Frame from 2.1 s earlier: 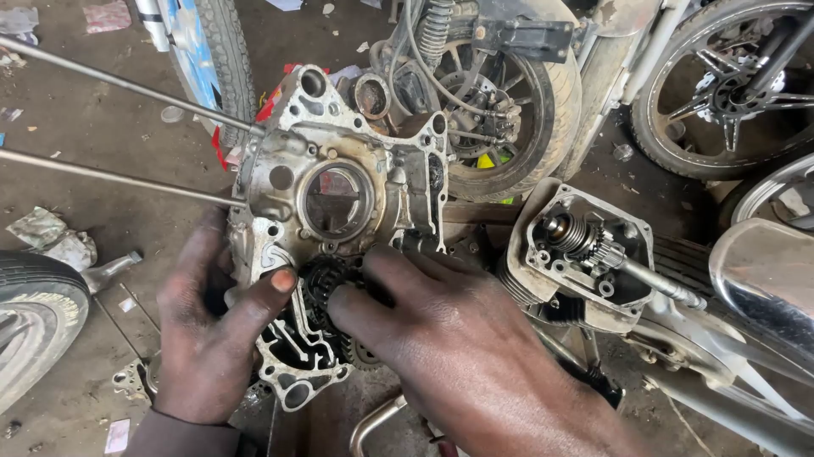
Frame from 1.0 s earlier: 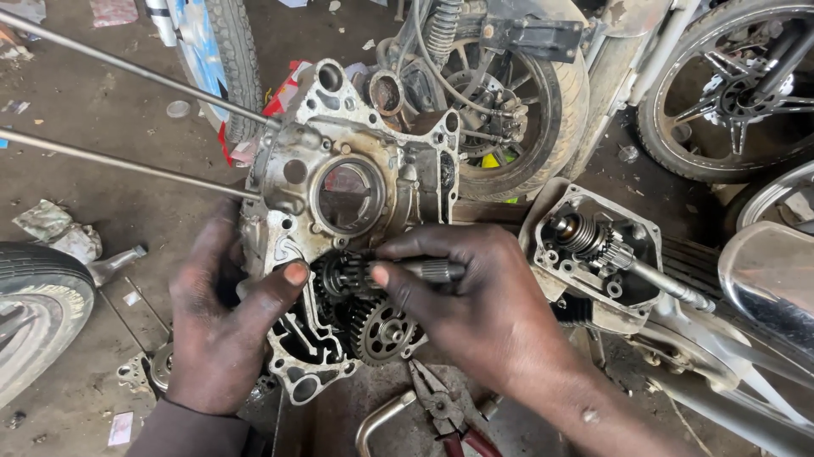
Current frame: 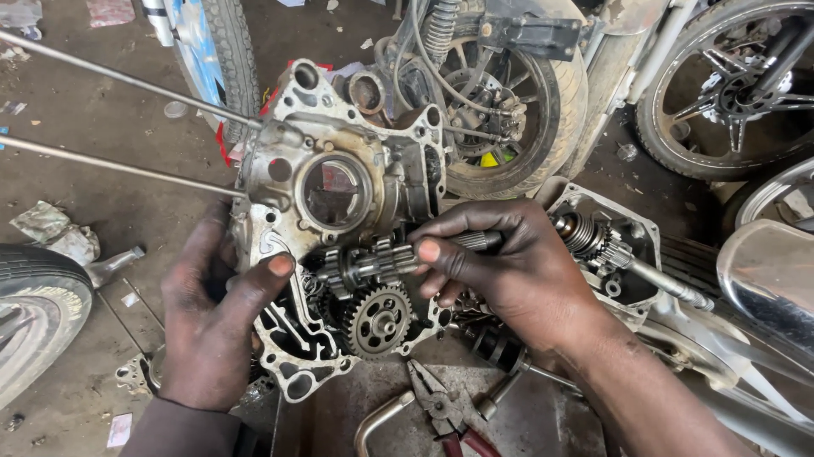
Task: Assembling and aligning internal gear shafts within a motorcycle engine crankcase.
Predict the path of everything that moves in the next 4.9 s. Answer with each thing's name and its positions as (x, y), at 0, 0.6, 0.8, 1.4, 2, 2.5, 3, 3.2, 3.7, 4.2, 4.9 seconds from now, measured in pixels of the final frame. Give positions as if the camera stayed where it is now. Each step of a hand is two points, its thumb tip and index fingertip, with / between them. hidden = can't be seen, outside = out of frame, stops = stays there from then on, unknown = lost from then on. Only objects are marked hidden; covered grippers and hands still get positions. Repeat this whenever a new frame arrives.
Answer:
aluminium crankcase half with long studs: (340, 236) (327, 255) (323, 258) (326, 269) (330, 277) stops
splined transmission shaft with gear cluster: (397, 259) (428, 220) (433, 216) (419, 232) (419, 231) (417, 236) stops
left hand: (287, 257)/(269, 200) (256, 273)/(225, 235) (255, 287)/(244, 252) (277, 304)/(279, 269) (267, 293)/(233, 336) (298, 309)/(340, 281) (303, 305)/(327, 294) (296, 311)/(328, 293) (308, 290)/(330, 293) (306, 292)/(319, 294) (288, 289)/(329, 269)
right hand: (418, 253)/(409, 247) (476, 217)/(472, 226) (479, 220)/(481, 230) (464, 231)/(464, 236) (460, 232)/(461, 234) (456, 241)/(460, 241) stops

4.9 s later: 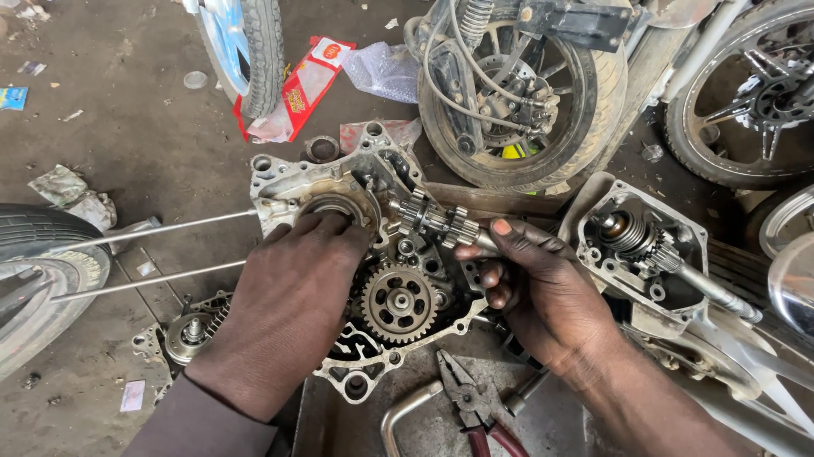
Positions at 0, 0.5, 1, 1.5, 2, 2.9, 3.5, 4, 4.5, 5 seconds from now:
splined transmission shaft with gear cluster: (450, 225) (451, 228) (447, 228) (447, 236) (452, 233) (465, 237) (469, 238) (464, 233) (458, 229) (454, 227)
small steel gear: hidden (337, 237) (351, 215) (367, 207) (367, 203) (374, 199) (376, 202) (377, 204) (383, 208) (375, 205)
left hand: (317, 270)/(359, 253) (332, 246)/(331, 262) (353, 224)/(355, 205) (380, 220)/(371, 202) (380, 218)/(361, 206) (386, 210)/(376, 209) (388, 214)/(374, 211) (395, 217)/(378, 204) (394, 220)/(385, 203) (392, 215)/(373, 207)
right hand: (495, 228)/(500, 234) (493, 229)/(496, 236) (489, 231)/(491, 241) (489, 237)/(483, 247) (494, 235)/(489, 241) (504, 238)/(505, 243) (508, 239)/(512, 244) (504, 236)/(503, 247) (501, 239)/(491, 249) (499, 239)/(488, 245)

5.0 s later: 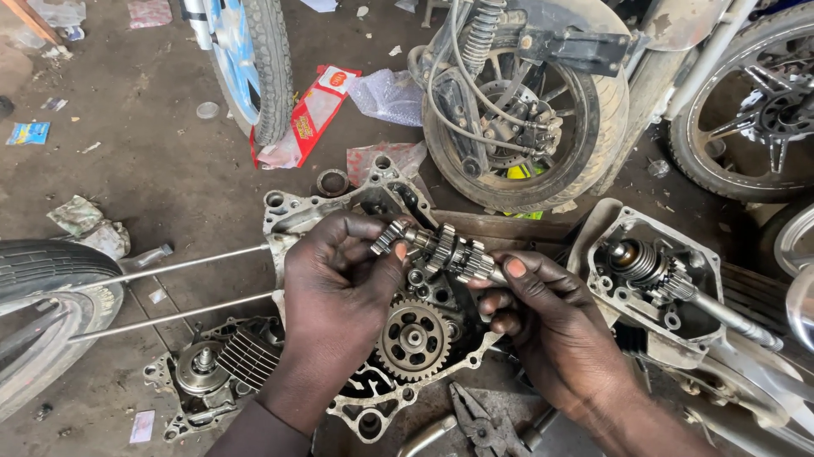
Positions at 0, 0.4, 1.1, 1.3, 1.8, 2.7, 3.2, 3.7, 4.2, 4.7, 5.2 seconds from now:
small steel gear: (388, 237) (381, 228) (392, 243) (385, 237) (381, 234) (369, 234) (372, 235) (369, 240) (367, 251) (322, 245) hidden
left hand: (404, 246)/(386, 240) (401, 233)/(405, 206) (406, 251)/(418, 223) (404, 242)/(414, 222) (409, 238)/(410, 212) (400, 232)/(392, 219) (406, 237)/(413, 217) (404, 243)/(411, 224) (411, 256)/(416, 240) (374, 224)/(369, 263) (340, 310)/(358, 317)
right hand: (512, 268)/(500, 273) (510, 272)/(494, 259) (509, 272)/(494, 260) (509, 273)/(494, 259) (509, 274)/(495, 256) (502, 278)/(491, 260) (503, 279)/(490, 260) (502, 280)/(488, 264) (498, 284)/(486, 268) (507, 279)/(494, 260) (506, 278)/(494, 259)

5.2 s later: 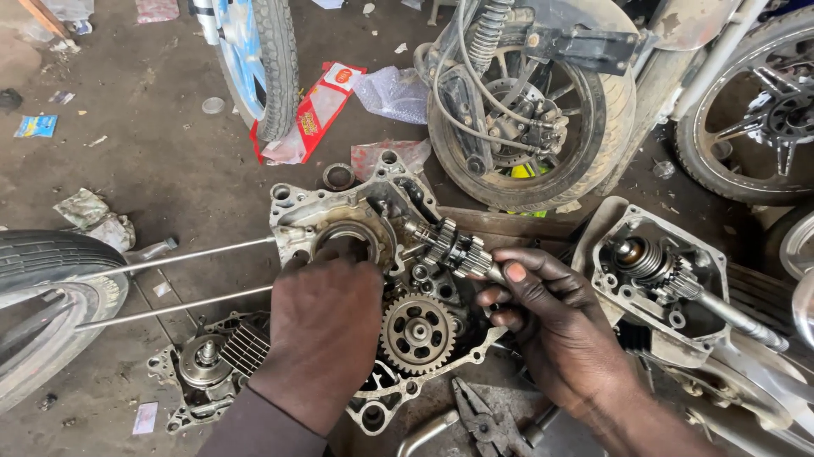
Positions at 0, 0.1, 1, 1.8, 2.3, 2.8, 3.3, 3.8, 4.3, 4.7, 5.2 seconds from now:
splined transmission shaft with gear cluster: (467, 254) (465, 253) (464, 254) (463, 254) (463, 256) (458, 259) (459, 263) (458, 266) (457, 269) (464, 278) (472, 282)
small steel gear: hidden hidden hidden hidden (350, 245) (403, 237) (411, 247) (417, 252) (418, 255) (433, 260) (442, 260)
thin metal washer: hidden hidden hidden hidden (362, 204) (391, 208) (400, 209) (419, 220) (425, 221) (440, 223) (424, 215)
left hand: (342, 306)/(360, 313) (350, 296)/(361, 304) (348, 306)/(361, 319) (342, 309)/(360, 308) (360, 214)/(363, 208) (395, 215)/(386, 221) (400, 214)/(390, 232) (417, 227)/(407, 238) (420, 231)/(411, 238) (431, 234)/(423, 236) (415, 229)/(407, 229)
right hand: (508, 276)/(496, 257) (506, 276)/(495, 256) (505, 274)/(493, 256) (507, 272)/(492, 256) (506, 275)/(496, 259) (502, 276)/(492, 262) (501, 277)/(488, 264) (502, 278)/(491, 267) (491, 284)/(484, 268) (474, 303)/(470, 259) (481, 298)/(474, 274)

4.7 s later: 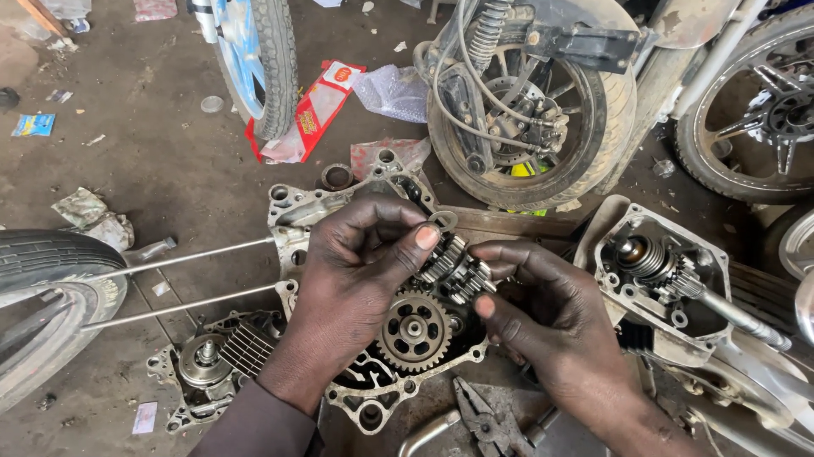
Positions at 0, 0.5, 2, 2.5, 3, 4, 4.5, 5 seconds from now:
splined transmission shaft with gear cluster: (467, 277) (475, 281) (483, 280) (486, 281) (491, 291) (494, 292) (494, 288) (501, 283)
small steel gear: (436, 259) (444, 259) (440, 258) (441, 260) (441, 271) (445, 271) (449, 269) (464, 251)
thin metal washer: (443, 221) (427, 213) (424, 251) (425, 253) (426, 265) (432, 264) hidden hidden
left hand: (434, 232)/(426, 234) (418, 227)/(409, 227) (420, 253)/(432, 243) (421, 258)/(429, 245) (421, 267)/(423, 260) (424, 274)/(433, 250) (430, 270)/(440, 239) (182, 241)/(183, 257)
right hand: (477, 302)/(473, 258) (483, 297)/(476, 273) (475, 304)/(483, 270) (478, 307)/(483, 270) (474, 323)/(481, 265) (485, 323)/(490, 275) (490, 319)/(494, 271) (510, 303)/(500, 270)

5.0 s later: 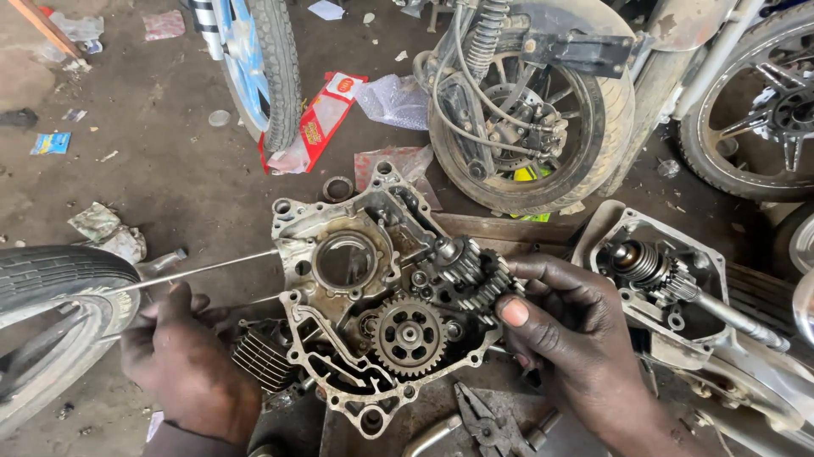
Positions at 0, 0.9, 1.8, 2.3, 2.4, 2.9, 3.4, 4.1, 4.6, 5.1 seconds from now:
aluminium crankcase half with long studs: (376, 296) (379, 287) (370, 280) (377, 281) (378, 282) (388, 286) (394, 285) stops
splined transmission shaft with gear cluster: (495, 289) (487, 283) (464, 300) (454, 314) (457, 312) (464, 325) (462, 326) (454, 331) (448, 329) (447, 331)
small steel gear: (459, 259) (452, 256) (421, 279) (407, 304) (408, 304) (415, 326) (411, 327) (403, 329) (401, 326) hidden
left hand: (191, 255)/(192, 270) (296, 246)/(304, 254) (314, 210)/(307, 258) (345, 216)/(309, 273) (346, 214)/(314, 271) (362, 226)/(339, 267) (374, 225)/(341, 280) (377, 227)/(344, 275) (379, 227)/(346, 276) (385, 221)/(350, 273)
right hand: (504, 309)/(494, 276) (497, 298)/(490, 275) (473, 322)/(463, 285) (471, 332)/(452, 286) (472, 333)/(451, 285) (484, 338)/(471, 300) (489, 341)/(476, 309) (466, 336)/(465, 317) (460, 336)/(464, 316) (455, 339)/(463, 321)

